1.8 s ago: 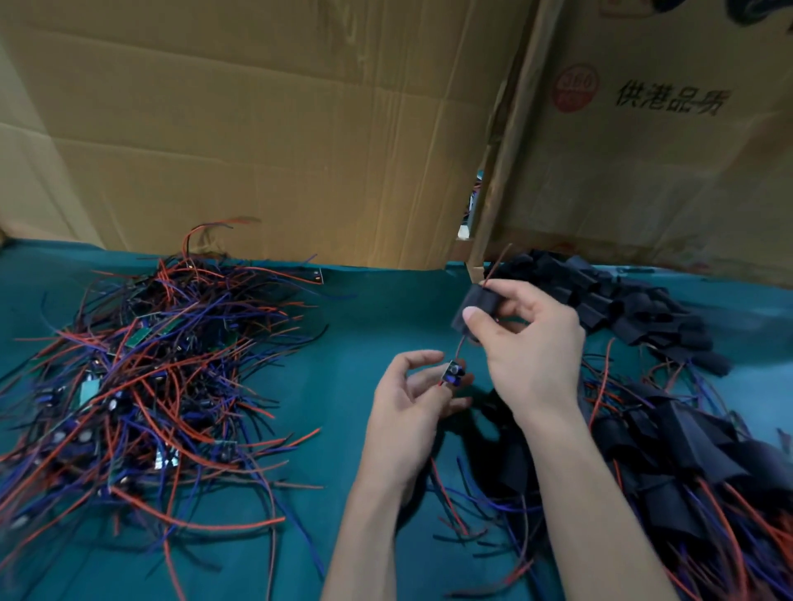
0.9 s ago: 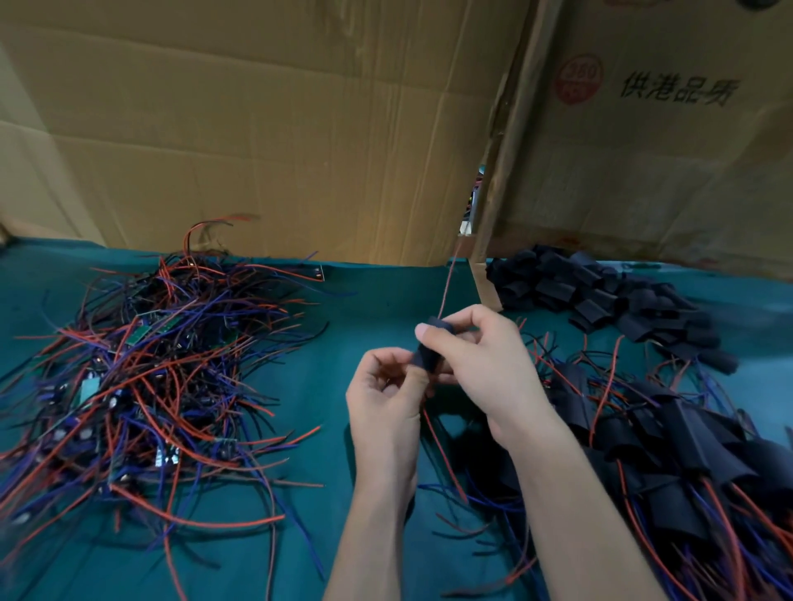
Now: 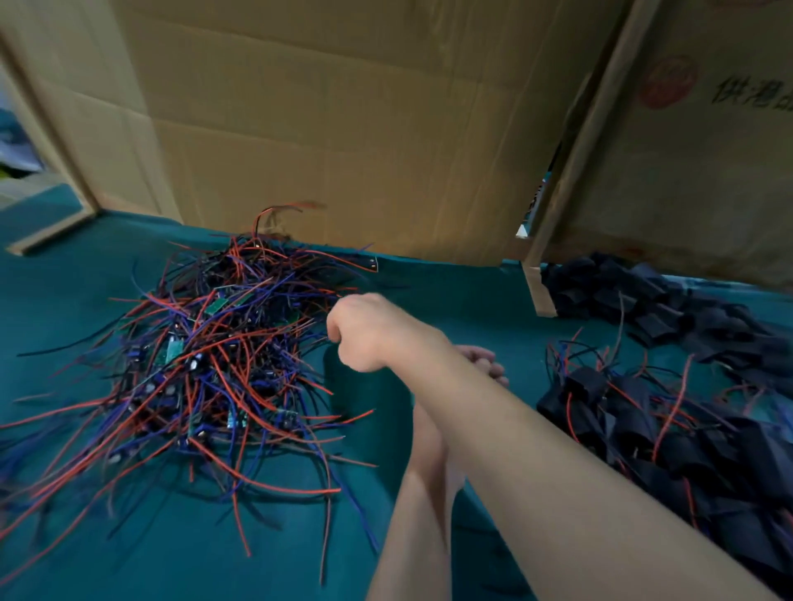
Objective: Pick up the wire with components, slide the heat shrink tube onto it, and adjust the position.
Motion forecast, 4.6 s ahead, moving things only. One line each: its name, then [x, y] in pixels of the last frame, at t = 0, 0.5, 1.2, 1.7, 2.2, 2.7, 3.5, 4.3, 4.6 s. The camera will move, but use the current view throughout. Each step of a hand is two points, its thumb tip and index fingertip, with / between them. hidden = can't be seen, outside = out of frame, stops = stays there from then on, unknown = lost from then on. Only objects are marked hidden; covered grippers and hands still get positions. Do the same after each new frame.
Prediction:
blue and brown wire with circuit board: hidden hidden [430, 334] [479, 392] [509, 388] [501, 385] [483, 371] stops
black heat shrink tube: hidden hidden hidden hidden hidden hidden [709, 271] [573, 316] [539, 341]
red and blue wire with circuit board: hidden hidden [390, 360] [411, 349] [448, 346] [458, 344] [443, 343] stops
right hand: [352, 338]/[335, 338] [366, 354]/[348, 350] [502, 332]/[497, 315] [505, 498]/[495, 459] [624, 311]/[611, 307] [638, 337]/[649, 329] [628, 263]/[724, 273] [565, 297]/[557, 288] [506, 353]/[509, 317]

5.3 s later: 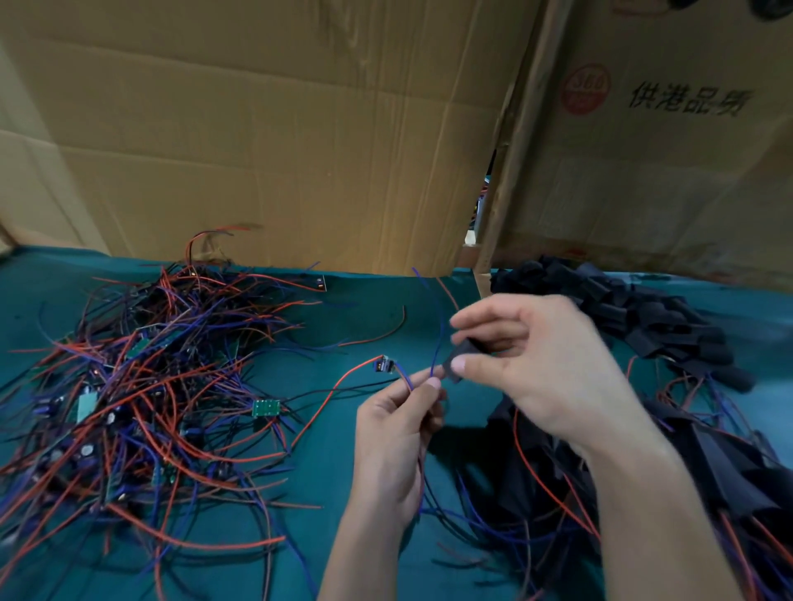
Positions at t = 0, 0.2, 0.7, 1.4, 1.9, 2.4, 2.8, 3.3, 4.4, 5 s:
blue and brown wire with circuit board: [426, 390] [431, 392] [431, 390] [432, 391] [444, 386] [449, 375] [452, 371] [448, 370] [449, 368] hidden
black heat shrink tube: [463, 358] [523, 303] [532, 293] [500, 324] [473, 355] [468, 363] [478, 360] [471, 357] [455, 364] hidden
red and blue wire with circuit board: [385, 364] [383, 366] [383, 365] [382, 364] [376, 365] [373, 363] [367, 360] [371, 363] [372, 365] [413, 359]
left hand: [439, 386]/[452, 375] [445, 390]/[452, 374] [446, 390]/[451, 373] [446, 389]/[452, 373] [454, 384]/[439, 366] [453, 389]/[447, 376] [452, 389]/[438, 373] [451, 394]/[437, 379] [456, 389]/[437, 381] [451, 381]/[462, 416]
right hand: [449, 370]/[449, 332] [502, 302]/[523, 285] [535, 269]/[559, 258] [483, 310]/[513, 283] [469, 343]/[485, 331] [462, 338]/[480, 334] [468, 326]/[484, 348] [463, 335]/[459, 345] [445, 347]/[442, 361] [594, 336]/[601, 351]

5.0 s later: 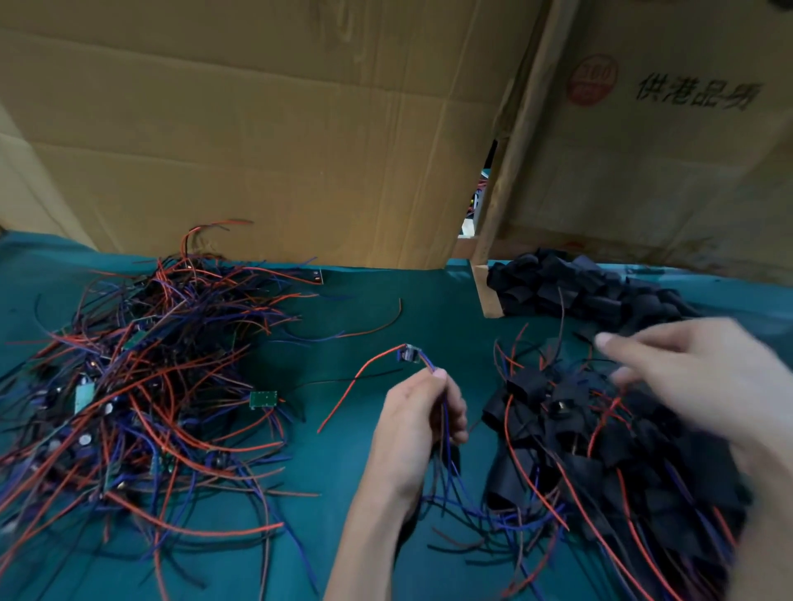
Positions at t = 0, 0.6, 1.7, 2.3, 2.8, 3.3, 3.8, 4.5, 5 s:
red and blue wire with circuit board: [409, 353] [477, 330] [452, 401] [433, 397] [440, 399] [463, 408] [460, 406] [465, 395] [481, 383]
black heat shrink tube: hidden hidden [598, 182] [447, 354] [449, 357] [510, 286] [523, 280] [469, 350] [499, 332]
left hand: [447, 375]/[457, 410] [427, 353]/[456, 357] [451, 382]/[471, 381] [437, 382]/[449, 402] [443, 386]/[464, 394] [471, 384]/[486, 399] [466, 380]/[481, 397] [471, 379]/[480, 402] [473, 399]/[467, 387]
right hand: [589, 331]/[595, 345] [454, 321]/[463, 322] [570, 203]/[584, 158] [429, 370]/[417, 336] [423, 376]/[424, 339] [493, 279]/[510, 258] [513, 266]/[524, 250] [452, 343]/[468, 326] [489, 322]/[499, 314]

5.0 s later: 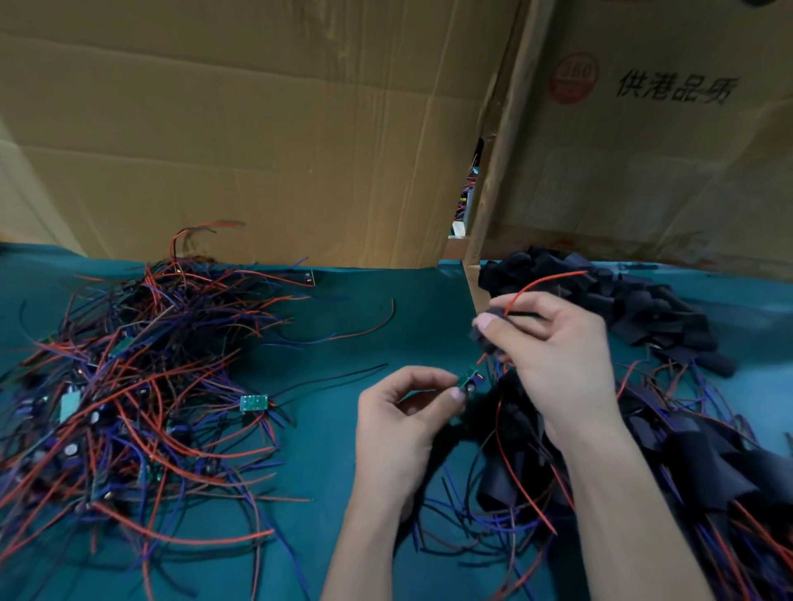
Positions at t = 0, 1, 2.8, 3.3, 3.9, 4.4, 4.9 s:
red and blue wire with circuit board: [471, 380] [428, 359] hidden hidden hidden hidden hidden
black heat shrink tube: [488, 330] [439, 344] hidden hidden hidden hidden hidden
blue and black wire with green circuit board: [254, 403] [254, 403] [254, 403] [295, 318] [371, 160] [405, 395] [423, 404]
left hand: [463, 397]/[457, 385] [430, 375]/[426, 365] [433, 379]/[435, 382] unknown
right hand: [478, 320]/[488, 311] [437, 346]/[442, 329] [591, 354]/[588, 366] [248, 397]/[251, 382] [371, 148]/[367, 179] [415, 357]/[427, 371] [605, 341]/[617, 319]

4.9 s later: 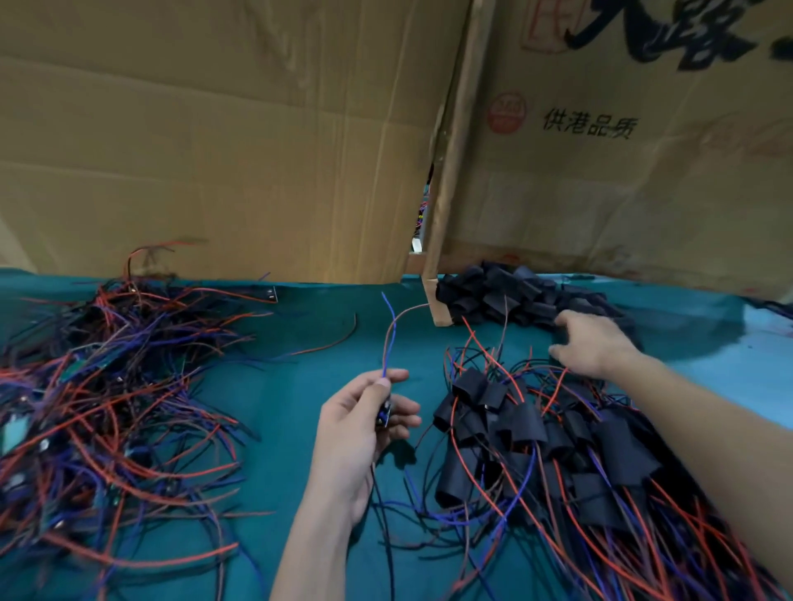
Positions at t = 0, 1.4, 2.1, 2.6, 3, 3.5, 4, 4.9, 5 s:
blue and black wire with green circuit board: [383, 413] [400, 406] [402, 407] [395, 405] [395, 402] [383, 398] [378, 394] [404, 378] [399, 375]
black heat shrink tube: hidden [468, 295] [456, 273] [463, 290] [466, 296] [444, 311] [425, 325] [432, 327] [416, 334]
left hand: [385, 381]/[407, 378] [407, 394]/[426, 390] [409, 397]/[423, 378] [412, 389]/[418, 375] [406, 389]/[413, 382] [397, 388]/[403, 380] [388, 383]/[396, 384] [399, 388]/[396, 384] [395, 389]/[392, 381]
right hand: [549, 347]/[559, 326] [473, 285]/[478, 294] [461, 254]/[481, 266] [466, 269]/[486, 276] [471, 278]/[487, 282] [438, 297]/[454, 291] [428, 320]/[435, 303] [430, 319]/[493, 271] [414, 324]/[482, 274]

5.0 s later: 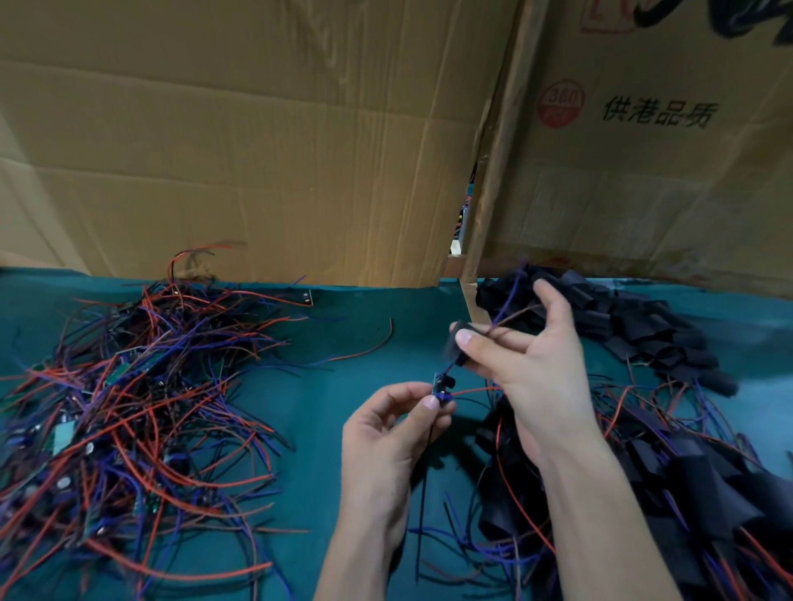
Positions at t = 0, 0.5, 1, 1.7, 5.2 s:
blue and black wire with green circuit board: [442, 388] [443, 390] [429, 390] [681, 381] hidden
black heat shrink tube: [460, 343] [448, 369] [431, 385] [680, 378] hidden
left hand: [439, 404]/[435, 395] [437, 399]/[435, 390] [425, 394]/[419, 393] [415, 399]/[422, 395] [426, 410]/[437, 400]
right hand: [459, 333]/[534, 279] [432, 347]/[465, 313] [409, 378]/[428, 374] [635, 351]/[645, 366] [381, 338]/[388, 336]

